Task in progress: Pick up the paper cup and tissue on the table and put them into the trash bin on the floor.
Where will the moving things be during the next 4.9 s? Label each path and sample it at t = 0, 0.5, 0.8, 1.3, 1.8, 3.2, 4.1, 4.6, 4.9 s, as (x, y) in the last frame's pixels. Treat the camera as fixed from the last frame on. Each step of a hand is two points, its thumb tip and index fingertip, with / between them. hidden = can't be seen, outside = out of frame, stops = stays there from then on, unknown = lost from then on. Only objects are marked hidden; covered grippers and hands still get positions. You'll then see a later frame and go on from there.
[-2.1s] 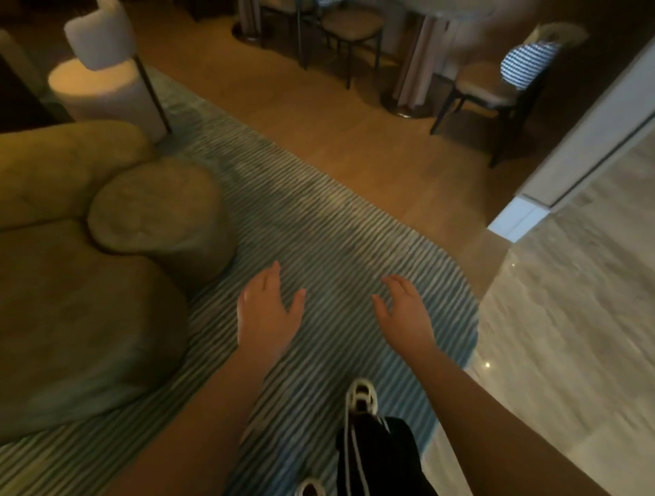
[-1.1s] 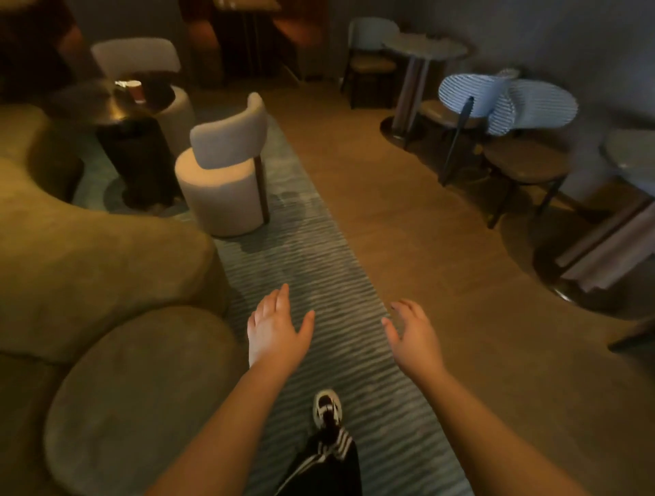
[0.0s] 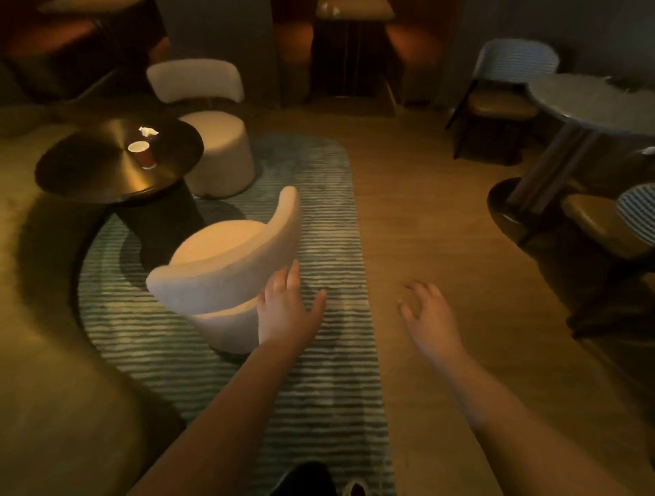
red paper cup: (142, 154) (142, 154) (142, 154) (142, 154) (142, 154) (139, 137) (266, 138) (370, 138) (397, 151)
crumpled white tissue: (148, 132) (148, 132) (148, 132) (148, 132) (148, 132) (148, 132) (221, 134) (327, 139) (356, 150)
left hand: (322, 287)/(296, 258) (296, 157)/(276, 150) (284, 120)/(264, 115) (245, 96)/(223, 96) (197, 105)/(175, 110) (141, 123)/(123, 130) (254, 124)/(267, 128) (356, 127)/(378, 126) (385, 140)/(409, 138)
right hand: (399, 298)/(402, 282) (342, 159)/(342, 156) (319, 115)/(319, 114) (273, 89)/(270, 90) (217, 93)/(212, 94) (148, 129)/(144, 133) (223, 131)/(220, 138) (328, 136)/(328, 144) (357, 147)/(358, 155)

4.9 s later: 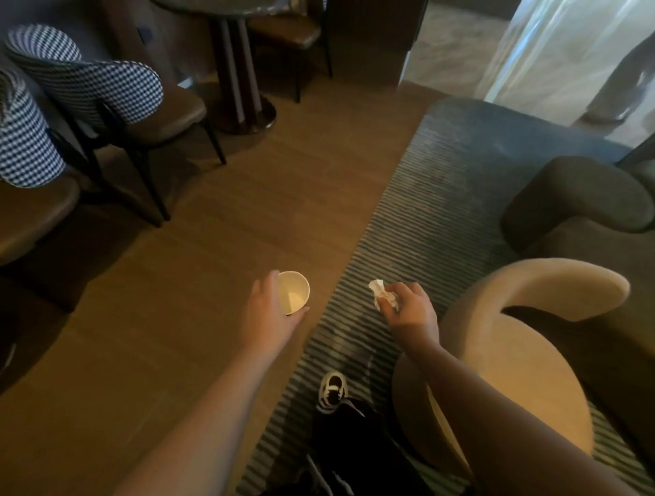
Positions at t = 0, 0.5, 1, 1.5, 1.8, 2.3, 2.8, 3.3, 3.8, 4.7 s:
red paper cup: (292, 292) (304, 180) (336, 115) (377, 61) (420, 51) (480, 29) (519, 11) (557, 12) (611, 6) outside
crumpled white tissue: (383, 295) (365, 196) (382, 135) (415, 78) (451, 68) (511, 43) (547, 24) (583, 20) (635, 11) outside
left hand: (308, 307)/(279, 271) (313, 185)/(297, 157) (343, 117)/(335, 95) (381, 59)/(378, 44) (425, 49)/(423, 34) (487, 24)/(485, 14) (525, 6)/outside (563, 7)/(563, 1) outside outside
right hand: (380, 296)/(384, 284) (364, 191)/(368, 190) (379, 128)/(383, 128) (414, 69)/(418, 71) (450, 59)/(454, 61) (512, 34)/(515, 37) (546, 18)/(548, 20) (584, 13)/(585, 16) (636, 5)/(637, 7) outside

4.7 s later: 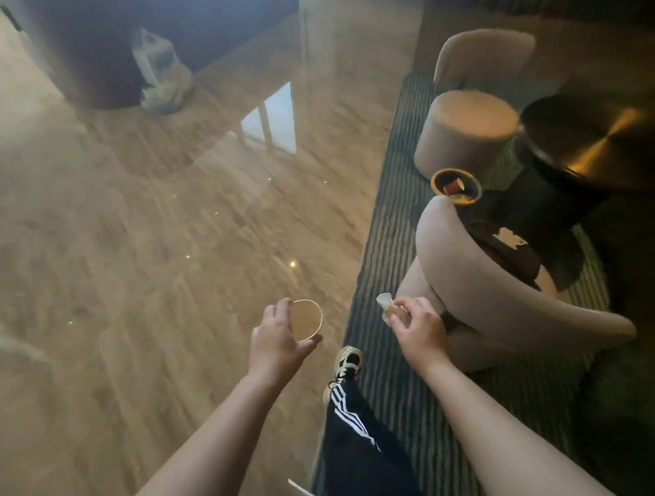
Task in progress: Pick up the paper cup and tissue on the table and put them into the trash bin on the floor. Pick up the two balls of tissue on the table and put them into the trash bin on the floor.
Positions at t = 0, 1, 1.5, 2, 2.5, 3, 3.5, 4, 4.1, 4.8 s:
red paper cup: (305, 319) (369, 106) (413, 97) (454, 118) (457, 158) (454, 165) (454, 165) hidden hidden hidden
crumpled white tissue: (390, 306) (404, 115) (440, 102) (470, 120) (469, 155) hidden hidden hidden hidden hidden
left hand: (322, 331)/(290, 298) (373, 98)/(369, 83) (415, 87)/(418, 76) (454, 109)/(465, 99) (457, 150)/(470, 144) (463, 133)/(474, 130) (489, 87)/(508, 91) (466, 112)/(492, 120) (460, 127)/(486, 136) (474, 261)/(515, 276)
right hand: (388, 311)/(391, 306) (403, 113)/(407, 117) (438, 99)/(442, 105) (468, 117)/(472, 123) (469, 153)/(471, 157) (465, 148)/(477, 156) (468, 105)/(477, 113) (423, 128)/(422, 141) (417, 144)/(415, 156) (412, 277)/(412, 303)

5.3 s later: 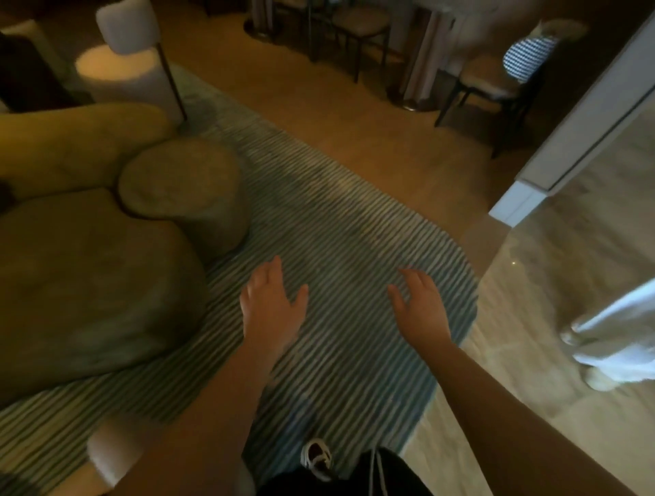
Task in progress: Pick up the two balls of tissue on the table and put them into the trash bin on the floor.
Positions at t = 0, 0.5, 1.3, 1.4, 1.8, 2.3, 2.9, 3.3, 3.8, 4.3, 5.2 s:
left hand: (304, 283)/(274, 254) (303, 125)/(281, 113) (249, 16)/(233, 11) (240, 2)/outside outside outside outside outside outside outside outside
right hand: (391, 284)/(400, 267) (353, 130)/(357, 124) (279, 12)/(280, 11) outside outside outside outside outside outside outside outside

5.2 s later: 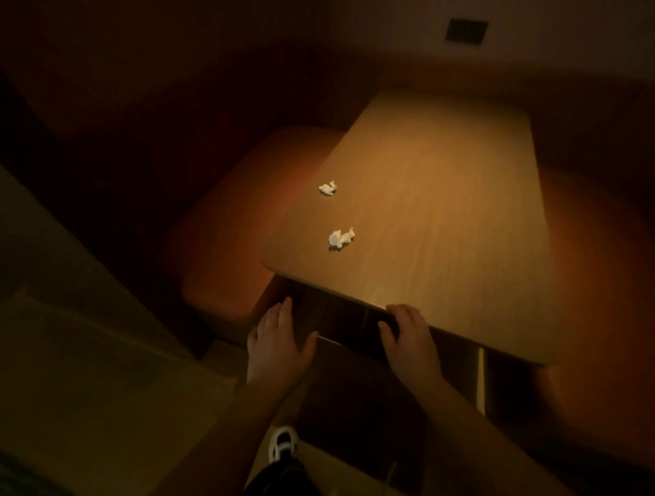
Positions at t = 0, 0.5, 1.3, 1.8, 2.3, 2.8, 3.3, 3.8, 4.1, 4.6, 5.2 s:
white tissue ball: (341, 238) (338, 236) (347, 243) (376, 270) outside outside hidden hidden hidden hidden hidden
white tissue ball: (327, 188) (327, 188) (332, 189) (364, 215) (424, 429) hidden hidden hidden hidden hidden hidden
left hand: (314, 326)/(285, 292) (301, 213)/(294, 192) (327, 193)/(337, 185) (363, 220)/(371, 215) (418, 436)/(438, 440) unknown
right hand: (381, 321)/(387, 304) (328, 238)/(337, 226) (347, 233)/(352, 230) (374, 258)/(382, 260) outside unknown

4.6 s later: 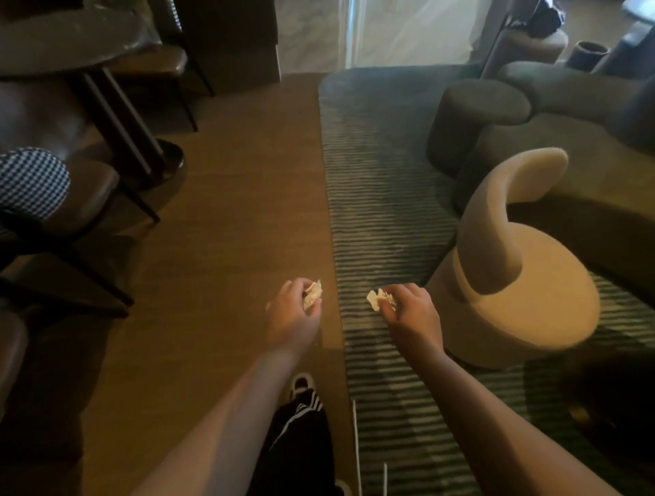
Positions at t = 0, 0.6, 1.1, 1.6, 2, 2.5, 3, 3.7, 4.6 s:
white tissue ball: (380, 299) (359, 110) (381, 47) (399, 10) outside outside outside outside outside
white tissue ball: (312, 295) (315, 107) (349, 40) (368, 5) outside outside outside outside outside
left hand: (320, 299)/(319, 289) (317, 110)/(317, 106) (351, 43)/(352, 40) (369, 7)/(371, 4) outside outside outside outside outside
right hand: (381, 298)/(380, 290) (360, 108)/(363, 107) (381, 47)/(383, 45) (399, 8)/(400, 9) outside outside outside outside outside

